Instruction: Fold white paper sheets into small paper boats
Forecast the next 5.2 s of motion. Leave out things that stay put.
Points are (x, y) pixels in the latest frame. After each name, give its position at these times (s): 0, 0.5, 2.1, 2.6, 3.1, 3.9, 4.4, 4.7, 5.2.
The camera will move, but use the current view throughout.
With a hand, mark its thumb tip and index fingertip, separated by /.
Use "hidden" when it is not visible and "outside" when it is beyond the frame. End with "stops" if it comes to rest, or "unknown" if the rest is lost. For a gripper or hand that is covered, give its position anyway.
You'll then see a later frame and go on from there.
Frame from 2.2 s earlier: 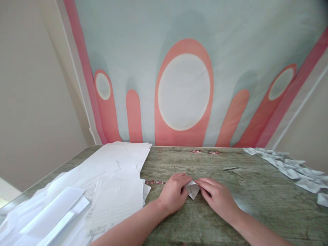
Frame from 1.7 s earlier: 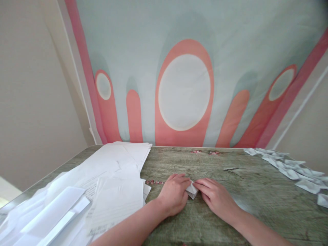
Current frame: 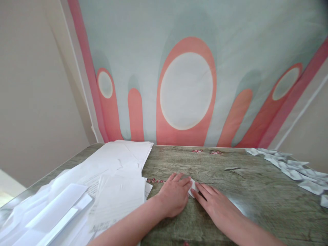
left hand: (190, 195)/(194, 184) (193, 205)/(189, 186) unknown
right hand: (203, 197)/(192, 191) (205, 200)/(192, 192) (202, 191)/(197, 191) (200, 186)/(200, 191) (198, 183)/(201, 189) stops

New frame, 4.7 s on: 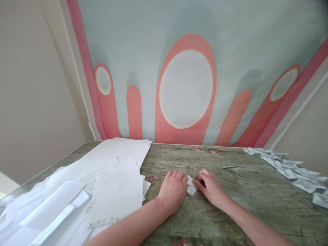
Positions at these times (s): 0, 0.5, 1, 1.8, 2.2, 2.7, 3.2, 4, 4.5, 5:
left hand: (189, 186)/(187, 184) (199, 204)/(193, 187) (200, 205)/(192, 188) (188, 189)/(190, 184) (182, 181)/(183, 177) (184, 181)/(185, 184) (184, 181)/(183, 179) (184, 181)/(183, 180) (184, 181)/(183, 180) (180, 180)/(181, 178)
right hand: (194, 180)/(200, 186) (195, 181)/(200, 185) (199, 179)/(198, 181) (198, 185)/(198, 186) (196, 184)/(197, 186) (197, 183)/(198, 188) (199, 184)/(199, 188) (207, 187)/(194, 185) (203, 190)/(194, 188) (202, 189)/(195, 189)

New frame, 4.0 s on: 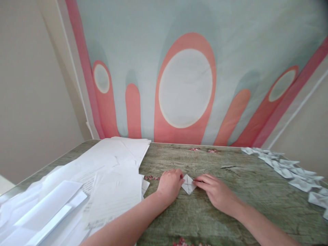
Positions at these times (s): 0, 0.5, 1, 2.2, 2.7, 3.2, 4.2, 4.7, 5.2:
left hand: (183, 180)/(182, 179) (182, 181)/(182, 180) (179, 179)/(180, 178) (185, 194)/(189, 185) (182, 193)/(184, 186) (179, 189)/(179, 185) (187, 190)/(189, 180) (187, 190)/(187, 174) (188, 191)/(189, 173)
right hand: (206, 187)/(193, 185) (202, 190)/(193, 188) (201, 189)/(194, 188) (199, 190)/(192, 187) (198, 189)/(191, 186) (199, 189)/(193, 187) (203, 187)/(197, 190) (195, 188)/(195, 186) (194, 189)/(194, 186)

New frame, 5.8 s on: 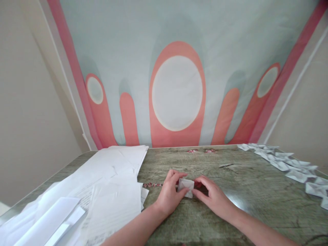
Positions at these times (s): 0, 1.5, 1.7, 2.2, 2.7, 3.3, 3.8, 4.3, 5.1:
left hand: (186, 190)/(188, 176) (182, 191)/(186, 191) (185, 190)/(186, 192) (184, 187)/(184, 189) (182, 186)/(182, 188) (186, 187)/(190, 186) (188, 197)/(190, 192) stops
right hand: (194, 191)/(194, 188) (198, 193)/(195, 195) (197, 191)/(196, 195) (197, 184)/(200, 192) (196, 185)/(201, 190) (196, 186)/(199, 188) (196, 186)/(199, 188) (197, 194)/(191, 194) (201, 190)/(201, 196)

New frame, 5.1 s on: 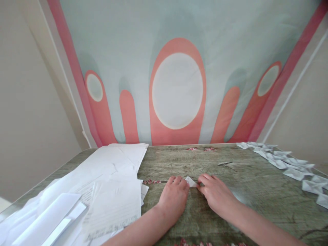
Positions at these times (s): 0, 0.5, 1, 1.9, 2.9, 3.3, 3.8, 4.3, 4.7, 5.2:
left hand: (186, 194)/(188, 188) (187, 193)/(189, 187) (187, 192)/(189, 186) (183, 194)/(182, 187) (186, 190)/(185, 186) (188, 190)/(191, 188) (187, 187)/(193, 184) (188, 192)/(194, 180) (185, 187)/(193, 182) (184, 189)/(192, 188)
right hand: (200, 187)/(199, 193) (204, 186)/(200, 191) (194, 191)/(189, 190) (200, 189)/(196, 190) (197, 189)/(196, 189) (197, 185)/(197, 190) (194, 186)/(193, 185) (194, 189)/(189, 182) (197, 186)/(187, 182) (199, 189)/(188, 186)

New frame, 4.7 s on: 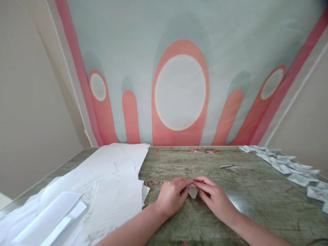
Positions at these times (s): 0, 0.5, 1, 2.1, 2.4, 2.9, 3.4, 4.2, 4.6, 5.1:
left hand: (187, 190)/(194, 184) (185, 191)/(194, 190) (189, 194)/(192, 194) (189, 192)/(188, 194) (188, 190)/(189, 191) (187, 187)/(187, 189) (187, 187)/(185, 188) (186, 187)/(187, 185) (187, 190)/(192, 189) (189, 197)/(191, 188)
right hand: (199, 189)/(189, 184) (201, 192)/(190, 189) (202, 198)/(192, 195) (198, 195)/(193, 196) (199, 191)/(195, 195) (197, 186)/(198, 192) (196, 186)/(201, 191) (195, 186)/(197, 187) (195, 186)/(197, 188) (197, 189)/(195, 191)

